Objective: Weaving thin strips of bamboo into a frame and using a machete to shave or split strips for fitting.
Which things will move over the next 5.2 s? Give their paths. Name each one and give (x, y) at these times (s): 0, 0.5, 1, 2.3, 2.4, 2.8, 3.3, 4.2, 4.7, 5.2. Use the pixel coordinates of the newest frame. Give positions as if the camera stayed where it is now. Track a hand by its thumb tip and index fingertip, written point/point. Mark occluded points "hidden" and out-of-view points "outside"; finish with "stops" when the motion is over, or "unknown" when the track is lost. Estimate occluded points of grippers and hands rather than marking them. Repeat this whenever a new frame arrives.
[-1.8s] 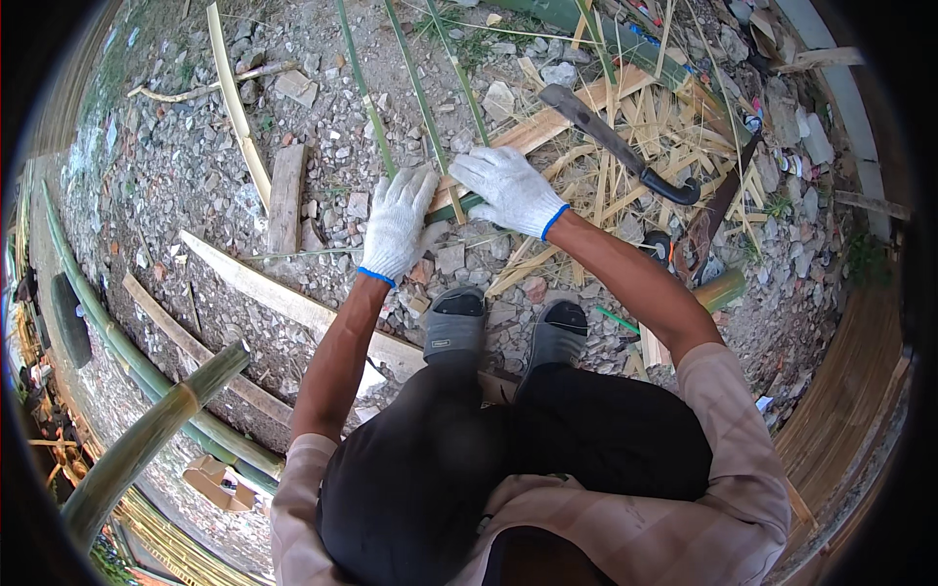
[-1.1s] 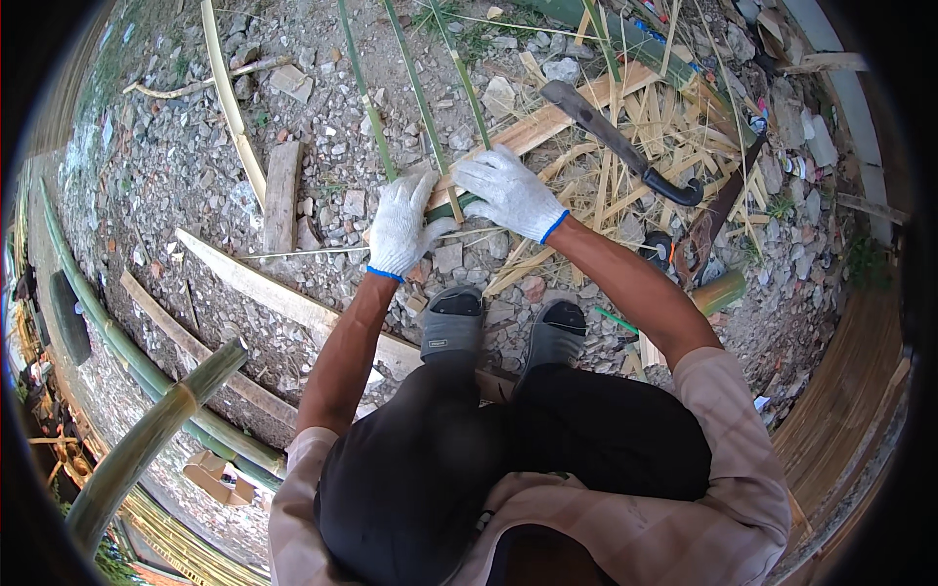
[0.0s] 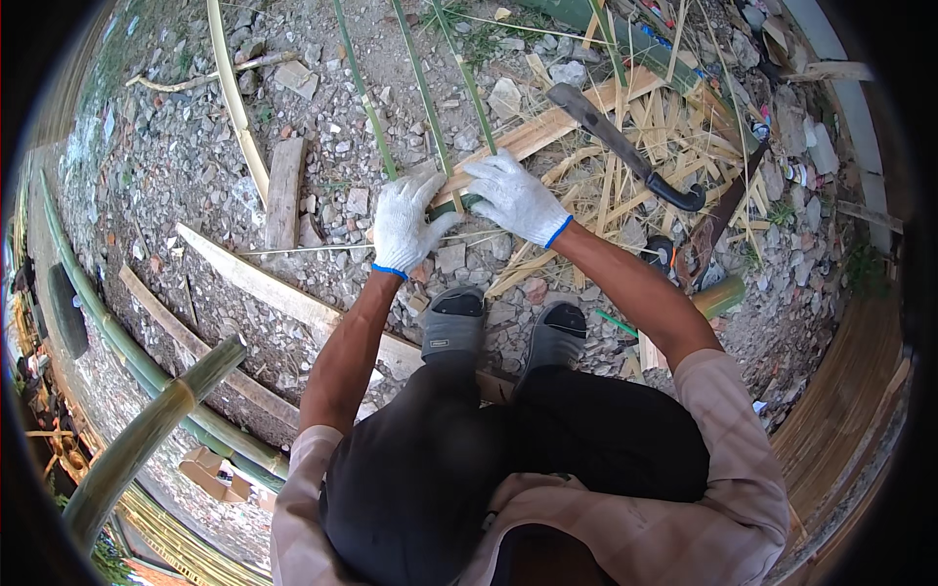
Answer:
left hand: (457, 217)/(440, 178) (457, 214)/(442, 177) (456, 209)/(442, 177) (450, 208)/(439, 175) (451, 210)/(436, 170) (309, 227)/(322, 242) (368, 271)/(332, 237) (528, 277)/(530, 251) (490, 238)/(527, 244) (419, 239)/(406, 206)
right hand: (476, 208)/(468, 185) (478, 206)/(468, 183) (519, 175)/(516, 154) (487, 195)/(477, 167) (490, 195)/(479, 165) (576, 178)/(578, 153) (571, 248)/(576, 210) (578, 236)/(579, 236) (539, 251)/(550, 231) (514, 204)/(500, 171)

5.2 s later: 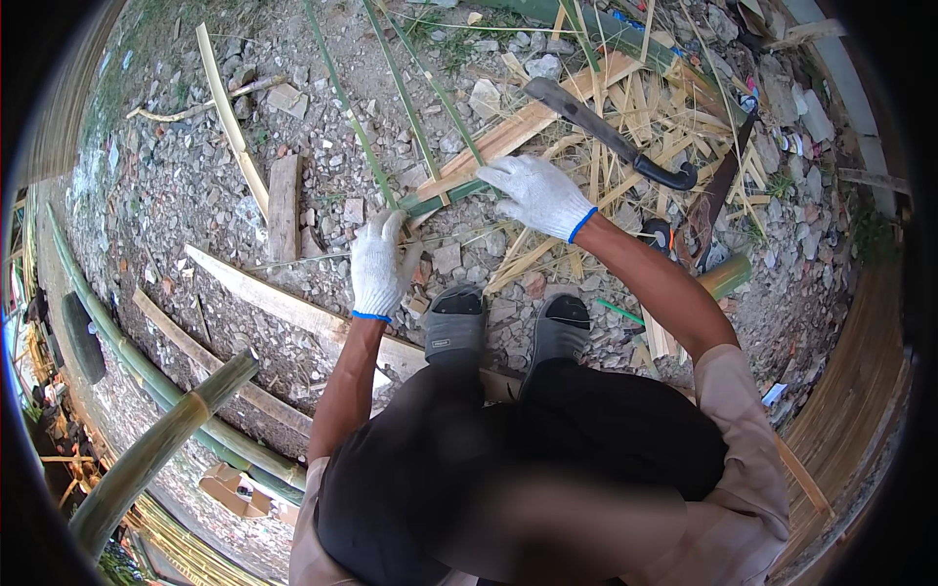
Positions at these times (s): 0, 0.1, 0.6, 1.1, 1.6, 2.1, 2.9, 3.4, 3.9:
left hand: (414, 244)/(399, 213) (415, 245)/(399, 213) (409, 240)/(396, 211) (412, 238)/(399, 216) (409, 235)/(401, 221) (410, 235)/(402, 222) (412, 238)/(388, 189) (408, 239)/(396, 194) (406, 235)/(395, 192)
right hand: (503, 202)/(487, 171) (501, 202)/(484, 173) (499, 200)/(489, 173) (501, 201)/(491, 175) (502, 200)/(494, 182) (499, 197)/(495, 181) (496, 203)/(470, 150) (497, 195)/(471, 160) (496, 195)/(475, 160)

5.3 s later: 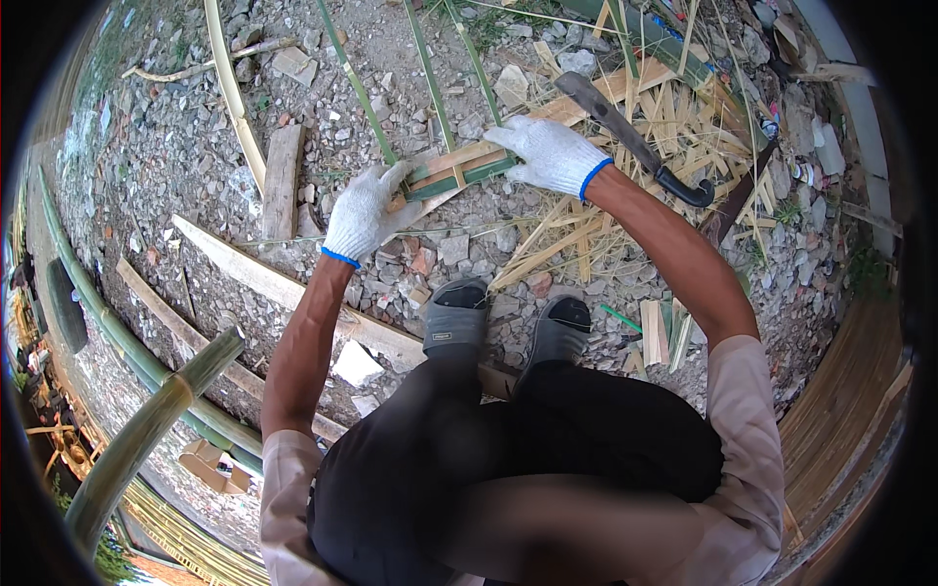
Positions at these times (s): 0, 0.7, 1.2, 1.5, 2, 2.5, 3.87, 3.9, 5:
long thin green bamboo strip: (347, 67) (349, 62) (351, 62) (357, 66) (363, 63) (368, 65) (356, 75) stops
left hand: (416, 206)/(407, 165) (414, 198)/(412, 163) (415, 198)/(412, 160) (413, 197)/(394, 150) (400, 173)/(403, 168) (403, 171)/(403, 171) (429, 59)/(417, 65) (419, 55)/(415, 63) (426, 63)/(432, 61)
right hand: (512, 171)/(490, 133) (511, 168)/(493, 138) (512, 169)/(491, 135) (516, 158)/(511, 111) (515, 149)/(519, 135) (513, 152)/(517, 139) (599, 233)/(610, 189) (595, 233)/(609, 188) (497, 130)/(511, 128)

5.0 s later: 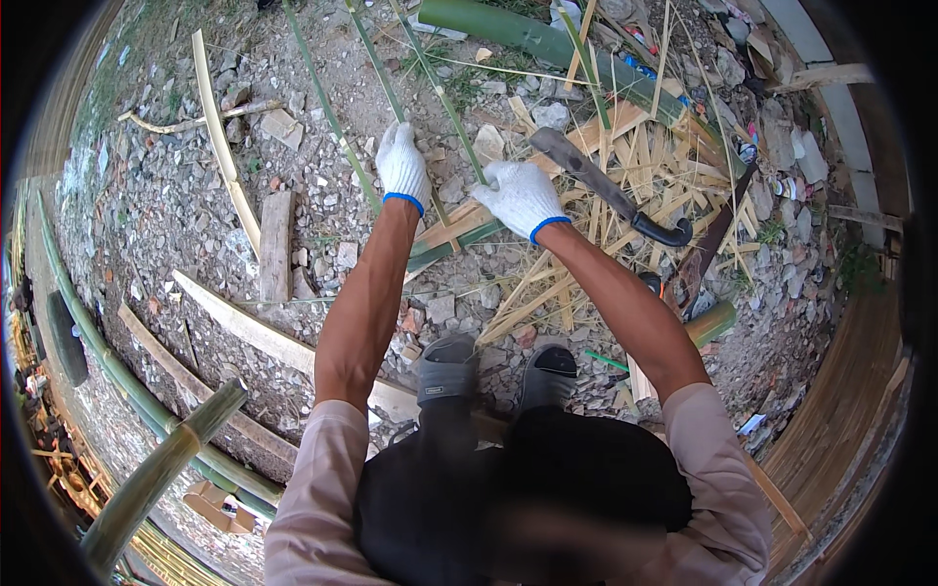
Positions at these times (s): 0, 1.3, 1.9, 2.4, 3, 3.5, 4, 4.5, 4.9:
short flat bamboo slat: hidden hidden hidden hidden (656, 360) (644, 329) (553, 300) (527, 270) (521, 225)
left hand: (408, 124)/(414, 121) (398, 127)/(406, 123) (597, 306)/(598, 249) (559, 345)/(547, 341) (544, 363)/(564, 322) (550, 345)/(550, 327) (535, 273)/(548, 257) (519, 279)/(535, 269) (513, 237)/(538, 214)
right hand: (478, 190)/(492, 186) (473, 189)/(489, 183) (594, 269)/(585, 247) (679, 343)/(666, 325) (625, 378)/(638, 368) (649, 342)/(640, 338) (578, 304)/(549, 328) (569, 280)/(573, 251) (600, 196)/(601, 162)

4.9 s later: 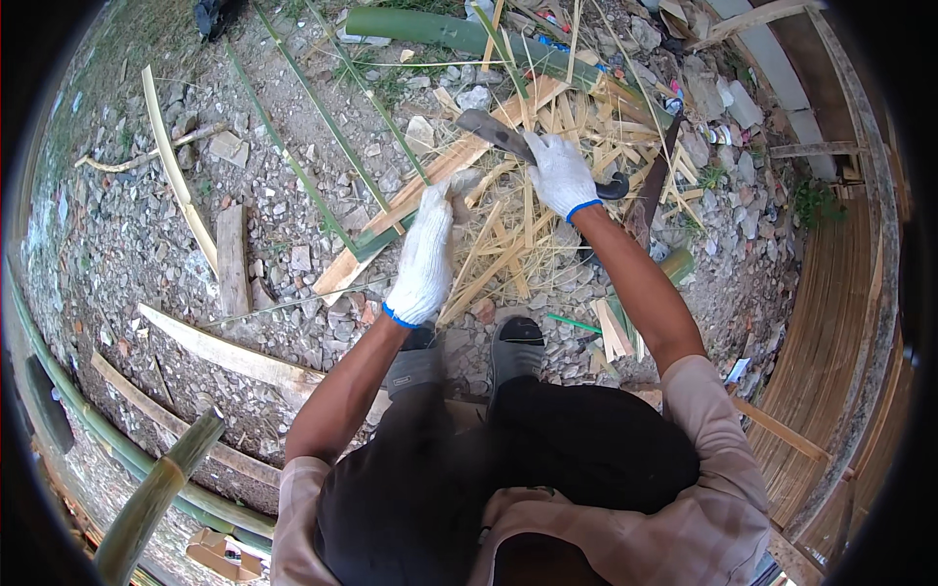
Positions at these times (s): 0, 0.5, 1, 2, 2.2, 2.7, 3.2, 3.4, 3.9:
machete with black hooked handle: (539, 157) (582, 122) (518, 142) (583, 137) (604, 138) (592, 156) (544, 138) (524, 142) (519, 148)
short flat bamboo slat: (459, 190) (489, 141) (486, 145) (487, 138) (487, 139) (508, 123) (499, 135) (495, 136) (494, 144)
left hand: (452, 200)/(474, 181) (487, 148)/(496, 143) (481, 149)/(482, 139) (488, 144)/(489, 142) (490, 147)/(491, 142) (509, 134)/(512, 127) (494, 141)/(497, 141) (492, 144)/(497, 144) (490, 150)/(495, 147)
right hand: (536, 167)/(532, 135) (579, 141)/(579, 117) (524, 167)/(526, 137) (543, 154)/(580, 101) (568, 159)/(584, 119) (577, 130)/(564, 125) (539, 151)/(544, 131) (522, 160)/(528, 135) (517, 171)/(522, 143)

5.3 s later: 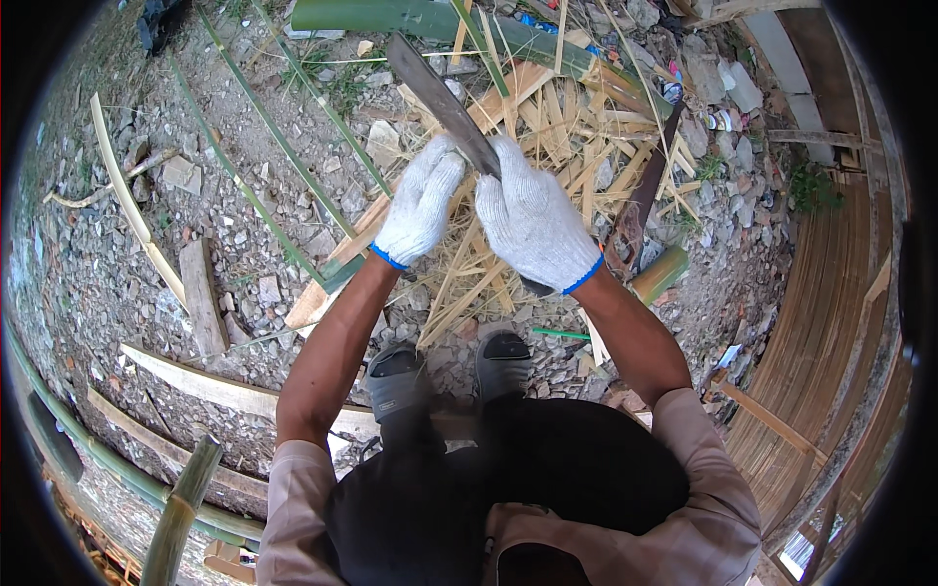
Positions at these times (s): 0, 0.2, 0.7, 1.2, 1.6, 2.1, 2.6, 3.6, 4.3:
left hand: (455, 162)/(466, 148) (458, 164)/(468, 150) (465, 169)/(475, 148) (461, 156)/(476, 138) (461, 162)/(474, 143) (464, 166)/(477, 148) (464, 165)/(476, 147) (467, 159)/(472, 139) (376, 148)/(362, 127)

